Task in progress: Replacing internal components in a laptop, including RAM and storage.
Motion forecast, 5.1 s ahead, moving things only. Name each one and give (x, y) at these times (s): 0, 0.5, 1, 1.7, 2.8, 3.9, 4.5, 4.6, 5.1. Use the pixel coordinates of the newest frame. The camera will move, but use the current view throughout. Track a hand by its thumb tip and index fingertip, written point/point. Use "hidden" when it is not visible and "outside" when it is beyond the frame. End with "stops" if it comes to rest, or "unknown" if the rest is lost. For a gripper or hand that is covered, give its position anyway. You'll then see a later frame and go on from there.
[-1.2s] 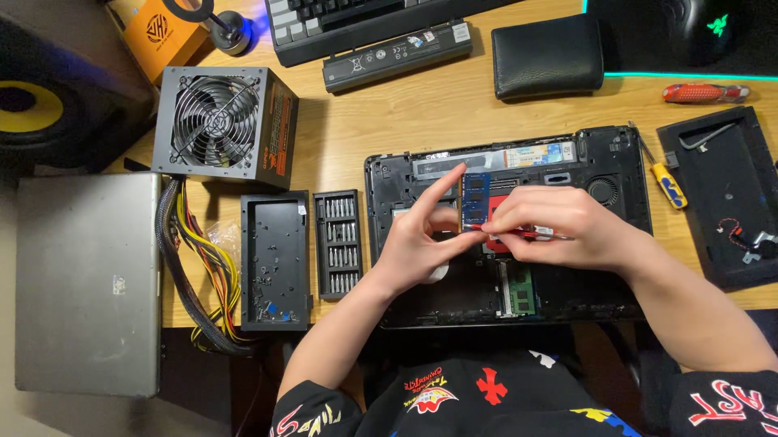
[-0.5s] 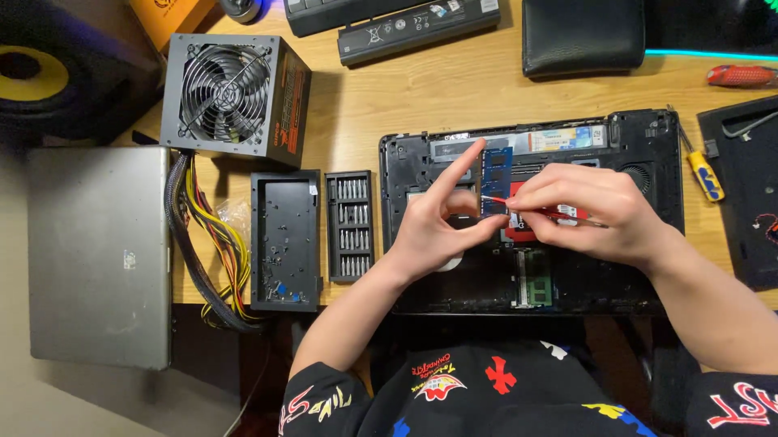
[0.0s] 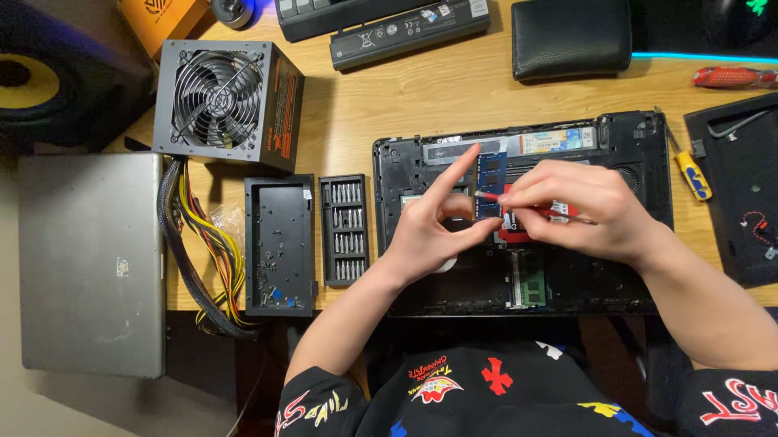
blue RAM module: (490, 186) (488, 188) (488, 189) (485, 186) (483, 186) (485, 186) (466, 172) (467, 171) (474, 175)
thin red cleaning brush: (535, 208) (531, 206) (535, 206) (531, 211) (532, 211) (533, 224) (491, 222) (496, 224) (523, 229)
left hand: (495, 227)/(473, 145) (493, 228)/(472, 146) (491, 227)/(471, 147) (489, 225)/(469, 146) (486, 223)/(466, 145) (486, 224)/(468, 149) (475, 208)/(444, 135) (476, 207)/(444, 135) (481, 213)/(453, 137)
right hand: (521, 215)/(512, 200) (519, 215)/(512, 201) (518, 218)/(509, 204) (519, 223)/(508, 208) (518, 224)/(507, 211) (517, 225)/(507, 214) (524, 267)/(481, 234) (527, 259)/(483, 228) (511, 247)/(496, 224)

